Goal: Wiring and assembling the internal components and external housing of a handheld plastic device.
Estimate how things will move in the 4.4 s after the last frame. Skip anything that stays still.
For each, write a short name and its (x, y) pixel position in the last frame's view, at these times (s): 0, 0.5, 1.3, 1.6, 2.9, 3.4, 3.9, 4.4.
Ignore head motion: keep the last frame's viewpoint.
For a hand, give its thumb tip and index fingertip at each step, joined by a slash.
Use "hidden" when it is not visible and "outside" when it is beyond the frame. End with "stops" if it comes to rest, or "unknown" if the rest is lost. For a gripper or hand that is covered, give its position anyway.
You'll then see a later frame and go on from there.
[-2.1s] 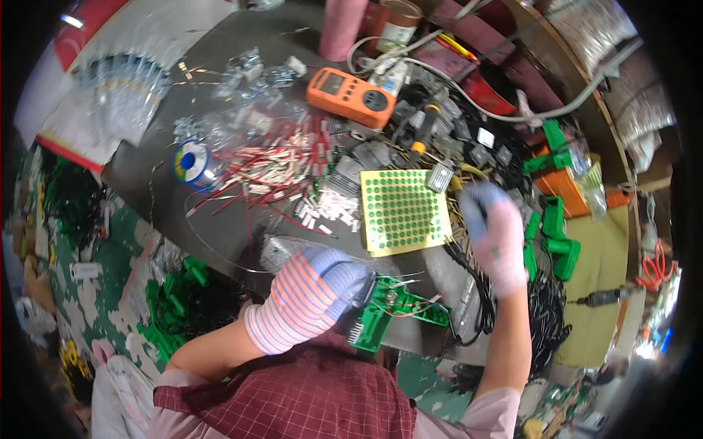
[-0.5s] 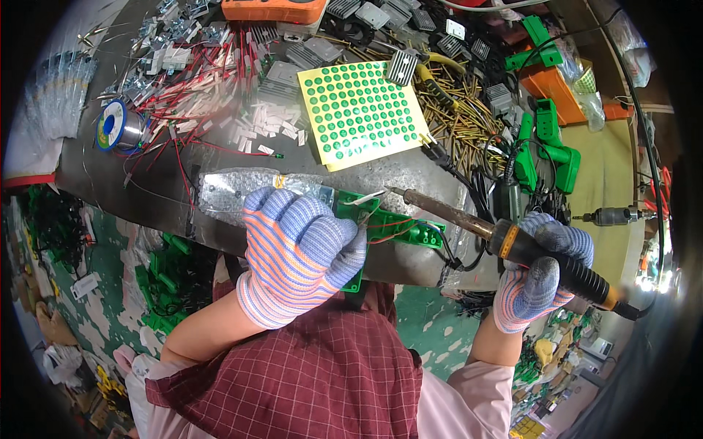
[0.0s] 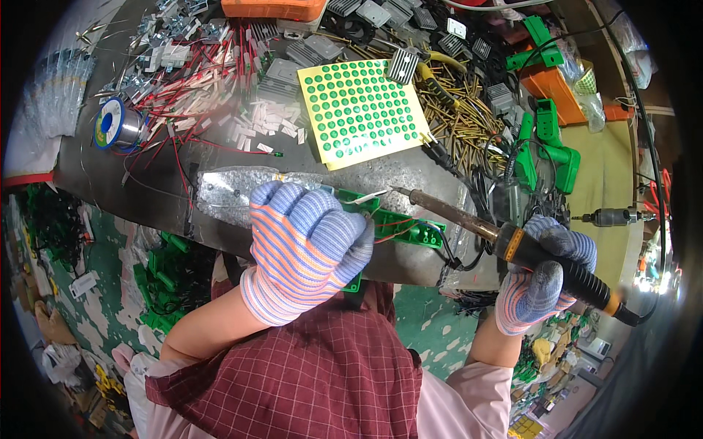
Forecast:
black and orange soldering iron: (513, 244) (532, 251) (543, 253) (542, 251) (551, 256) (511, 281) (502, 280) (504, 279)
left hand: (360, 233)/(352, 228) (363, 237)/(356, 233) (389, 234)/(393, 229) (390, 228)/(392, 224) (381, 234)/(378, 231) (364, 272)/(365, 267) unknown
right hand: (536, 273)/(560, 241) (567, 284)/(575, 248) (575, 276)/(581, 247) (573, 276)/(580, 250) (583, 284)/(588, 258) (545, 297)/(553, 273) (529, 300)/(547, 274) (531, 299)/(546, 266)

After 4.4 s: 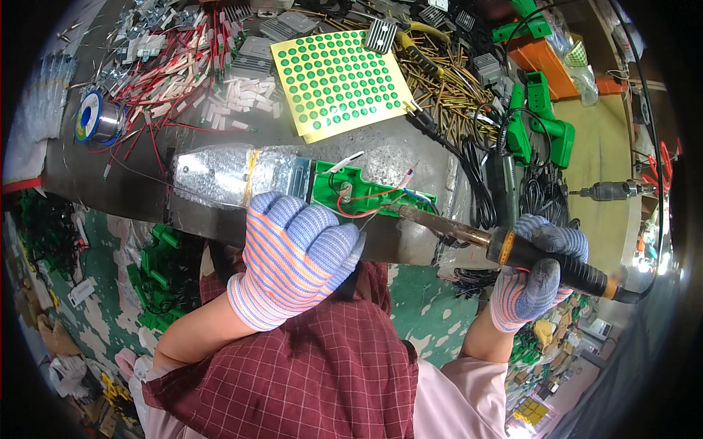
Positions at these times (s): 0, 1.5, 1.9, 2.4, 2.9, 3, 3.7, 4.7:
black and orange soldering iron: (504, 247) (528, 61) outside outside stops
green device housing with wrapped blade: (337, 191) (337, 191) (337, 191) (339, 181) (348, 184) (347, 184) stops
left hand: (348, 240)/(347, 234) (353, 113)/(365, 71) (303, 226)/(306, 213) (351, 234)/(352, 204) (346, 216)/(352, 202) (345, 215)/(351, 201) (346, 215)/(350, 201) (353, 214)/(353, 201)
right hand: (536, 271)/(549, 235) (527, 104)/(542, 80) outside (437, 181)/(446, 165) (407, 212)/(415, 196) (403, 216)/(407, 200) (388, 217)/(394, 202) (386, 220)/(393, 205)

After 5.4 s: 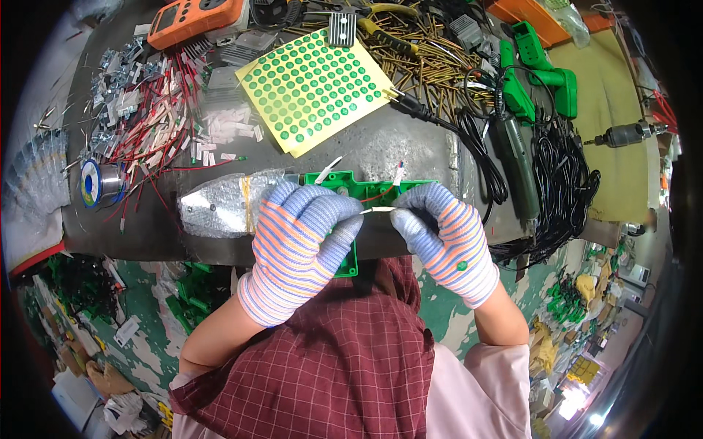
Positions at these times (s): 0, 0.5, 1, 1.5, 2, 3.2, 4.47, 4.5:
green device housing with wrapped blade: (335, 188) (330, 190) (354, 224) (349, 230) (326, 245) (326, 245) (344, 198) (344, 197)
left hand: (351, 223)/(352, 209) (350, 219)/(345, 208) (345, 212)/(340, 201) (346, 202)/(342, 192) (253, 201)/(244, 179) (326, 348)/(360, 321) (286, 227)/(270, 197) (285, 227)/(270, 198)
right hand: (395, 222)/(400, 210) (382, 220)/(388, 208) (440, 234)/(451, 218) (433, 193)/(442, 176) (460, 208)/(476, 187) (410, 292)/(401, 265) (428, 254)/(425, 236) (427, 253)/(423, 235)

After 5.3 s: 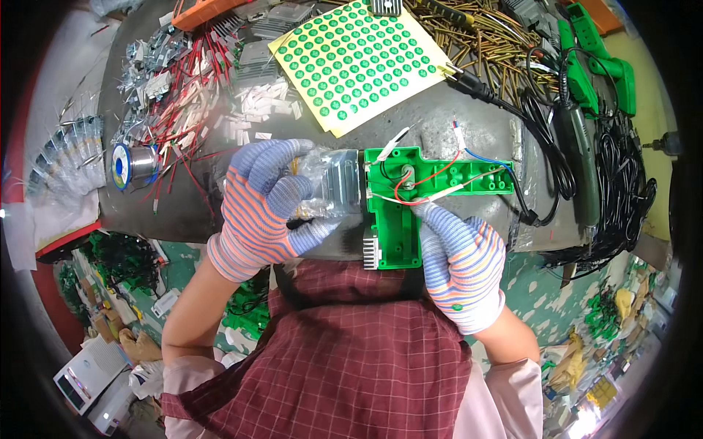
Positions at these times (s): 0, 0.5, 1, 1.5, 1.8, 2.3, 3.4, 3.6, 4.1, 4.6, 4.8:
green device housing with wrapped blade: (393, 183) (400, 179) (399, 173) (400, 174) (401, 176) (402, 172) (396, 168) (399, 167) (388, 170) (389, 163) (389, 163)
small metal thermostat switch: hidden hidden (413, 273) (414, 309) (415, 293) (417, 250) (391, 225) (393, 227) (393, 239) (400, 231) (399, 230)
left hand: (330, 212)/(301, 191) (371, 207)/(392, 193) (369, 201)/(384, 175) (364, 201)/(380, 183) (362, 198)/(383, 178) (363, 198)/(385, 179) (350, 184)/(384, 167) (351, 184)/(384, 164) (369, 255)/(379, 224) (386, 251)/(390, 231) (384, 249)/(394, 244)
right hand: (429, 237)/(420, 207) (421, 228)/(413, 210) (402, 277)/(423, 203) (396, 321)/(412, 241) (405, 300)/(409, 245) (426, 274)/(412, 252) (406, 250)/(409, 222) (396, 252)/(404, 226) (445, 226)/(461, 189) (426, 223)/(424, 206) (423, 208)/(418, 191)

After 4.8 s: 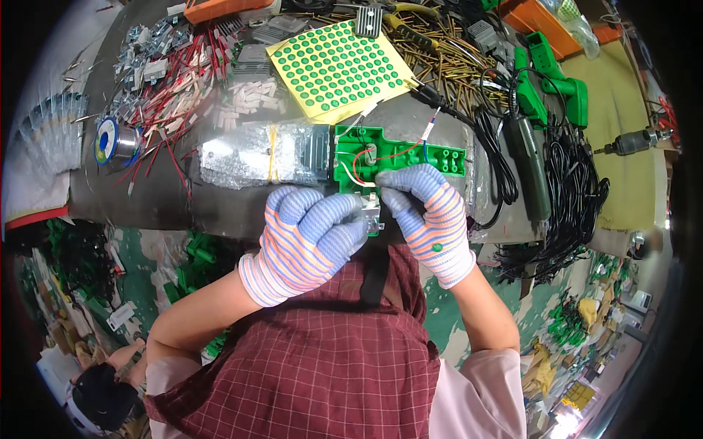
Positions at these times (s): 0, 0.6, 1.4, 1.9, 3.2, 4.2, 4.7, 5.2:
black and orange soldering iron: hidden hidden outside outside (523, 149) (488, 176) stops
blue spool of solder wire: (119, 144) (119, 144) (119, 144) (100, 147) (117, 141) stops
left hand: (352, 237)/(363, 226) (349, 231)/(359, 229) (242, 74)/(239, 60) (353, 207)/(365, 180) (295, 196)/(296, 183) (312, 199)/(320, 185) (317, 200)/(326, 188) (324, 203)/(336, 192)
right hand: (388, 196)/(384, 180) (392, 214)/(378, 195) (415, 226)/(423, 209) (456, 227)/(476, 194) (571, 146)/(552, 129) (532, 161)/(519, 150) stops

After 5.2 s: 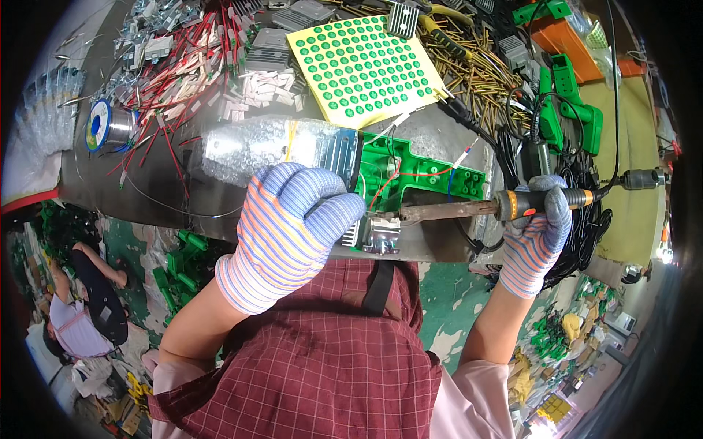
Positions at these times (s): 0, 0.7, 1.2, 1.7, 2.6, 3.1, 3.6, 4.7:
black and orange soldering iron: (510, 205) (511, 206) (507, 204) (509, 204) (508, 201) (508, 199) (507, 203) (527, 212)
left hand: (337, 215)/(353, 206) (338, 167)/(340, 153) (404, 119)/(403, 114) (385, 187)/(396, 172) (380, 186)/(397, 170) (380, 185)/(402, 171) (380, 186)/(400, 171) (375, 188)/(399, 174)
right hand: (550, 197)/(541, 185) (557, 197)/(544, 185) (551, 195)/(539, 185) (554, 196)/(542, 184) (556, 189)/(542, 180) (554, 190)/(540, 181) (553, 191)/(543, 182) (570, 206)/(560, 196)

